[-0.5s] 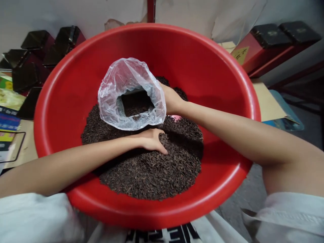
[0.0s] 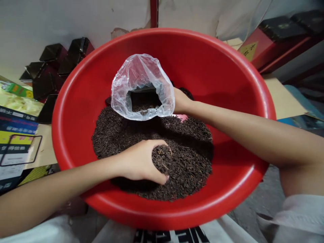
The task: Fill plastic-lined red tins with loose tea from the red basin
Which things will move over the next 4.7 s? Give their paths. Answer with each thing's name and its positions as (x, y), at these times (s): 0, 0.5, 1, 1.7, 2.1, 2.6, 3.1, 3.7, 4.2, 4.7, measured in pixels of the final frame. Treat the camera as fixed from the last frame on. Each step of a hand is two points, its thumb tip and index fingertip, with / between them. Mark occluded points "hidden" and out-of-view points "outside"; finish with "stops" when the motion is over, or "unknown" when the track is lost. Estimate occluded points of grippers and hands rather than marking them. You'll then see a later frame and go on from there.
red tin with clear plastic liner: (144, 97) (146, 100) (143, 97) (143, 101) (141, 105) (140, 109) (141, 110) (140, 116) (139, 107) (141, 99)
handful of loose dark tea: (161, 158) (151, 88) (153, 102) hidden hidden hidden (158, 147) (150, 110) (150, 109) hidden
left hand: (168, 180)/(171, 157) (153, 105)/(153, 83) (153, 105)/(153, 95) (155, 111)/(151, 95) (162, 116)/(159, 105) (150, 156)/(147, 131) (159, 160)/(157, 147) (157, 121)/(154, 107) (152, 107)/(143, 105) (159, 108)/(155, 102)
right hand: (154, 112)/(152, 85) (154, 114)/(150, 86) (153, 115)/(152, 84) (151, 115)/(149, 88) (151, 114)/(148, 91) (153, 114)/(148, 91) (153, 114)/(147, 90) (151, 116)/(146, 93) (151, 116)/(149, 89) (150, 114)/(152, 87)

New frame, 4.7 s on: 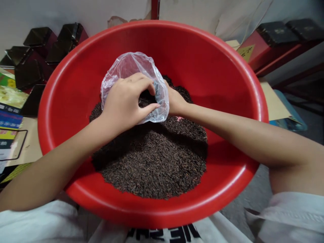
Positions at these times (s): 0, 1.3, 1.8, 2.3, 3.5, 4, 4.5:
red tin with clear plastic liner: (139, 95) hidden (139, 107) (137, 108) hidden (147, 95) (145, 102)
handful of loose dark tea: hidden (168, 146) (166, 154) (147, 108) hidden hidden (163, 144)
left hand: (157, 105)/(154, 98) (165, 164)/(168, 153) (165, 175)/(183, 151) (141, 110)/(148, 96) (153, 133)/(141, 113) (158, 141)/(151, 124) (161, 159)/(158, 148)

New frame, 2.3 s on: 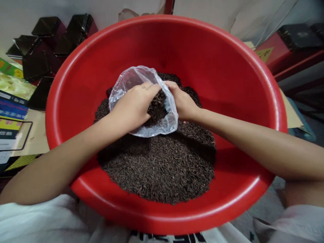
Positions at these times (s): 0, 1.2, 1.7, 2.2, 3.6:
red tin with clear plastic liner: (145, 107) hidden (155, 93) (153, 101) (148, 110)
handful of loose dark tea: (157, 107) hidden hidden (169, 146) hidden
left hand: (151, 109)/(159, 95) (158, 133)/(147, 111) (163, 141)/(156, 123) (167, 160)/(163, 148) (187, 147)/(184, 144)

